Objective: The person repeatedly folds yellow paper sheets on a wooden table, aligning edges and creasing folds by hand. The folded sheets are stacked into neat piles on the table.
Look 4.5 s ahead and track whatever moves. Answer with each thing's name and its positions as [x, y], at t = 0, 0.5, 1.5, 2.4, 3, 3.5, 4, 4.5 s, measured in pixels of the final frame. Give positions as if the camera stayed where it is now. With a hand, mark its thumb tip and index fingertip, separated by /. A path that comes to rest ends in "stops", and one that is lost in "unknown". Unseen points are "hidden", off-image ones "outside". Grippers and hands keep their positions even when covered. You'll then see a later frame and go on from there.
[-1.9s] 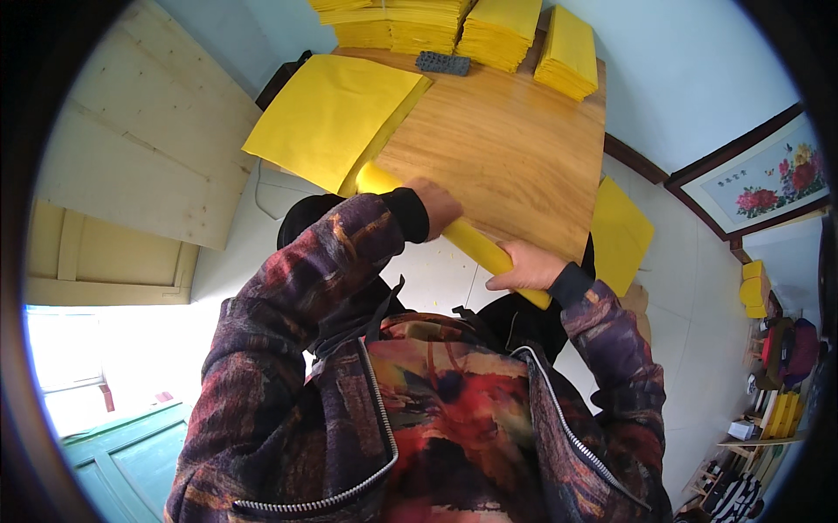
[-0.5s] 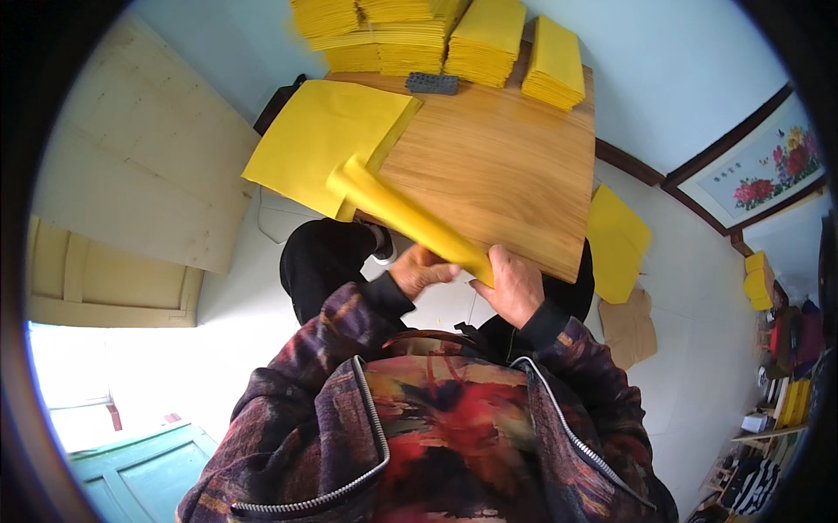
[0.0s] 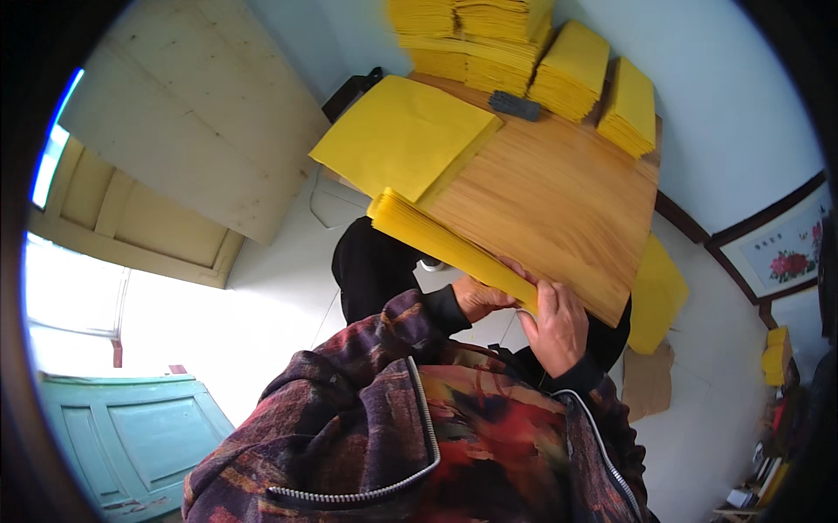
bunch of yellow paper sheets: [461, 255] [481, 257] [510, 257] [551, 215] [548, 211] [554, 207] [559, 210] [548, 212]
left hand: [512, 299]/[524, 273] [508, 299]/[516, 286] [525, 288]/[537, 274] [518, 302]/[535, 278] [515, 300]/[527, 260] [500, 298]/[520, 256] [504, 276]/[517, 229] [490, 150]/[477, 139]
right hand: [525, 314]/[541, 283] [523, 310]/[530, 315] [553, 290]/[555, 291] [605, 177]/[604, 178] [606, 167]/[605, 170] [604, 176]/[611, 163] [626, 246]/[637, 239] [626, 225]/[636, 216]

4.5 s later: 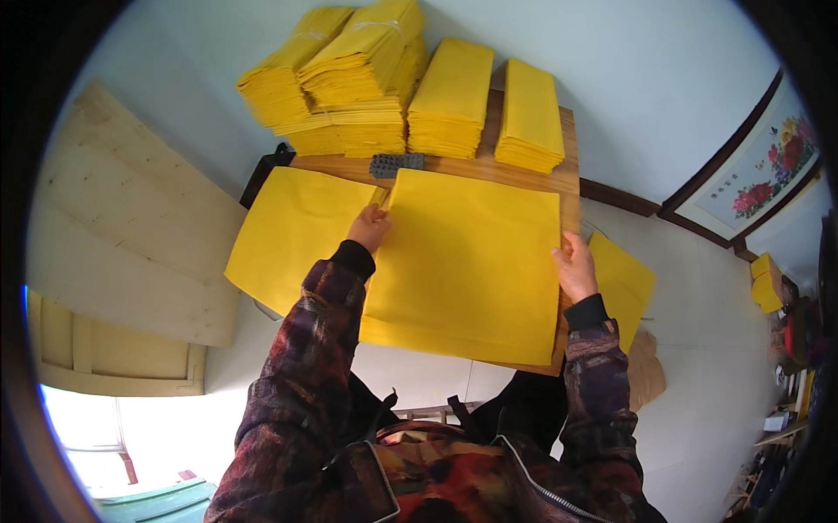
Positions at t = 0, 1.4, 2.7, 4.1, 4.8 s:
bunch of yellow paper sheets: [465, 264] [480, 268] [480, 273] [481, 268] [481, 265]
left hand: [389, 217]/[377, 206] [407, 195]/[399, 187] [390, 344]/[387, 330] [410, 353]/[409, 328] [379, 286]/[373, 266]
right hand: [553, 250]/[564, 233] [565, 246]/[573, 234] [547, 322]/[549, 306] [430, 318]/[416, 308] [519, 277]/[528, 255]

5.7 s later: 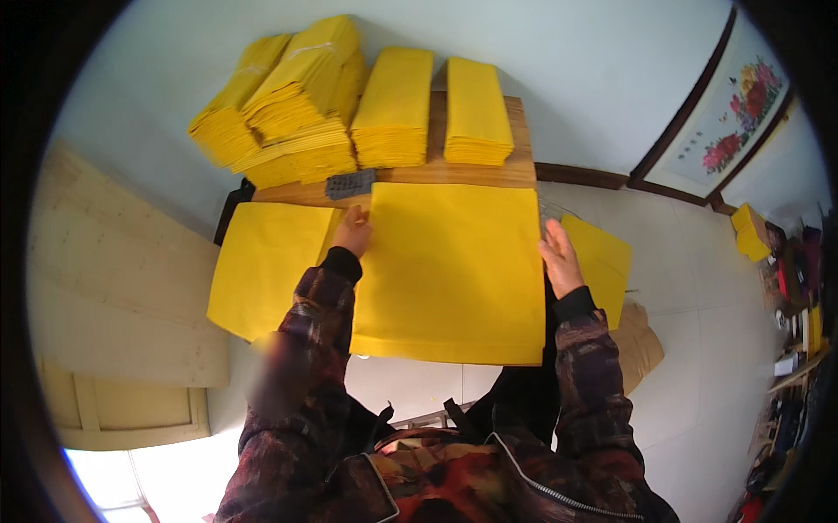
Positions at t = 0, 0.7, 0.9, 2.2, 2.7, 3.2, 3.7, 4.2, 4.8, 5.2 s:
bunch of yellow paper sheets: [452, 272] [452, 273] [456, 271] [455, 275] [445, 278] [450, 274] [446, 277] [446, 275] [445, 290] [444, 291]
left hand: [366, 224]/[357, 206] [370, 215]/[362, 197] [370, 232]/[368, 212] [343, 295]/[337, 277] [345, 296]/[343, 279] [347, 300]/[344, 282] [396, 361]/[390, 321] [381, 351]/[391, 324] [361, 356]/[374, 342] [345, 354]/[367, 331]
right hand: [540, 240]/[550, 220] [529, 239]/[542, 217] [535, 245]/[543, 221] [553, 308]/[547, 285] [560, 306]/[546, 283] [553, 305]/[548, 283] [524, 341]/[538, 305] [511, 363]/[513, 326] [536, 371]/[524, 328] [537, 353]/[525, 325]

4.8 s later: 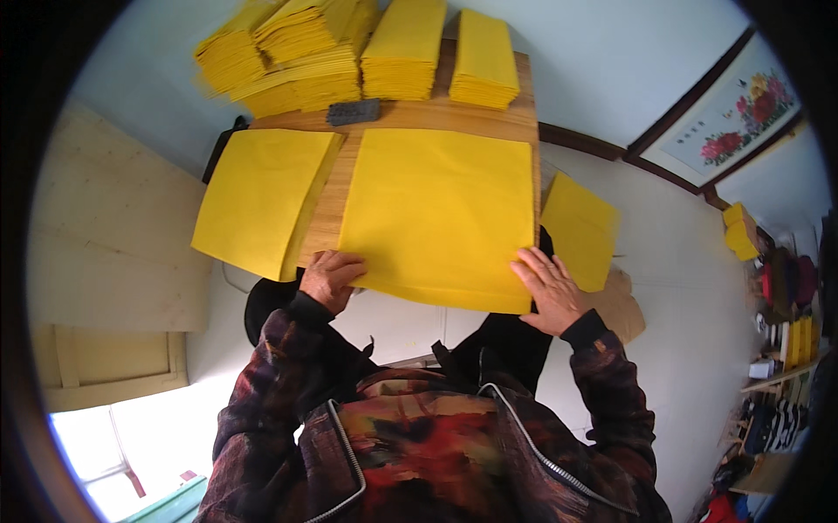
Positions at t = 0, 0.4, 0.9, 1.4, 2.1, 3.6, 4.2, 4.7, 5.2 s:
bunch of yellow paper sheets: [441, 216] [440, 218] [440, 219] [438, 235] [441, 212] [440, 207] stops
left hand: [348, 284]/[362, 268] [332, 282]/[356, 257] [334, 265]/[361, 242] [345, 283]/[354, 259] [341, 234]/[330, 247] [349, 232]/[334, 229] [346, 227]/[336, 216] [348, 226]/[343, 224] [352, 224]/[347, 222]
right hand: [526, 312]/[517, 265] [528, 294]/[519, 262] [524, 297]/[519, 263] [528, 298]/[520, 279] [531, 249]/[535, 255] [532, 242]/[534, 243] [531, 240]/[532, 241] [522, 236]/[532, 238] [515, 235]/[521, 211]

